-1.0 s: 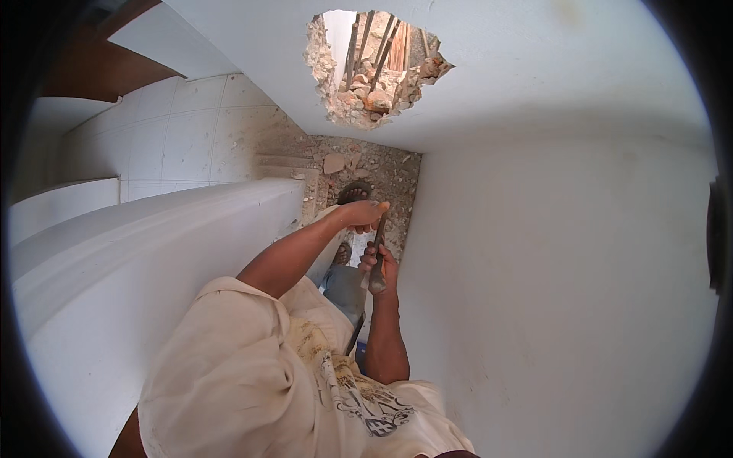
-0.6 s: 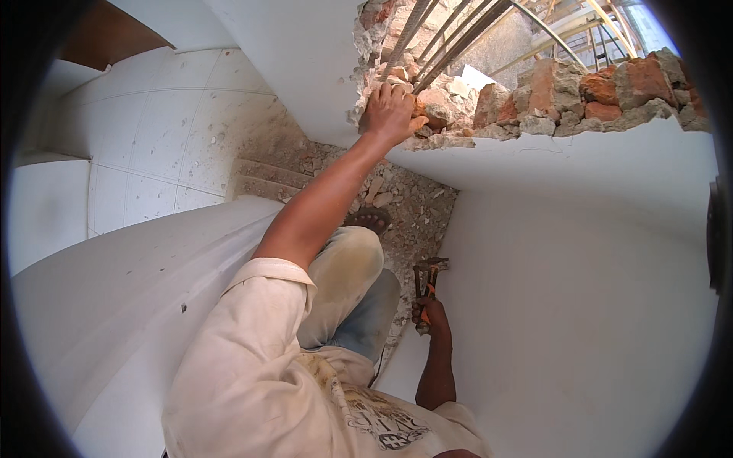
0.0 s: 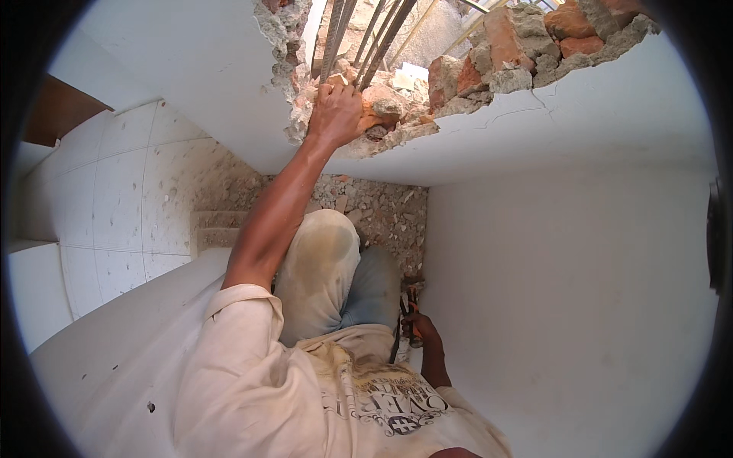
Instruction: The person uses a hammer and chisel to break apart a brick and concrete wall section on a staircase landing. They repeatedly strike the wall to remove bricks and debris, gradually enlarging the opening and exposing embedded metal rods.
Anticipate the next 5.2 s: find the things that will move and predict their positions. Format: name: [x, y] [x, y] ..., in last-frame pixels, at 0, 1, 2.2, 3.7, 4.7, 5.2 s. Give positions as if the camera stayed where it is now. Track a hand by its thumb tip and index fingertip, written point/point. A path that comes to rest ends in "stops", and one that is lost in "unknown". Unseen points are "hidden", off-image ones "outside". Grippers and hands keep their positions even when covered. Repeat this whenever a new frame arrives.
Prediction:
hammer with black and orange handle: [412, 305] [417, 263] [362, 128] [348, 140] [352, 145] [334, 238]
left hand: [370, 117]/[353, 104] [389, 97]/[367, 91] [36, 246]/[77, 165] [68, 171]/[148, 113] [146, 109]/[220, 95] [217, 83]/[280, 95]
right hand: [406, 317]/[407, 304] [419, 298]/[424, 277] [341, 184]/[344, 186] [325, 183]/[325, 196] [329, 206]/[329, 206] [343, 261]/[347, 247]

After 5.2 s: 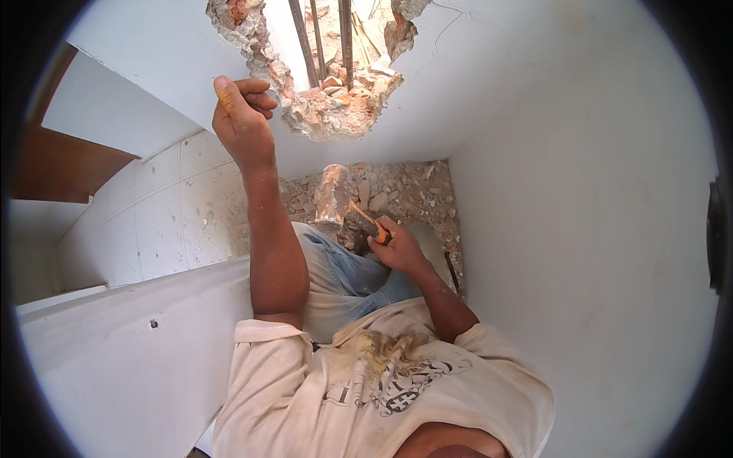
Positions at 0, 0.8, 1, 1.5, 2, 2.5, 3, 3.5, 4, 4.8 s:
hammer with black and orange handle: [357, 218] [379, 141] [378, 173] [440, 192] [384, 129] [356, 143] [455, 262] [445, 296] [435, 309] [438, 325]
left hand: [207, 86]/[261, 88] [146, 160]/[200, 114] [149, 155]/[206, 111] [154, 145]/[214, 109] [153, 148]/[214, 108] [154, 145]/[213, 106] [182, 100]/[246, 88] [304, 70]/[336, 93] [341, 43]/[355, 62] [445, 258]/[428, 245]
right hand: [370, 238]/[372, 224] [349, 178]/[353, 178] [344, 177]/[348, 177] [365, 183]/[368, 188] [356, 167]/[359, 170] [350, 176]/[356, 186] [453, 284]/[458, 273] [435, 310]/[435, 312] [430, 309]/[427, 316] [432, 327]/[432, 332]

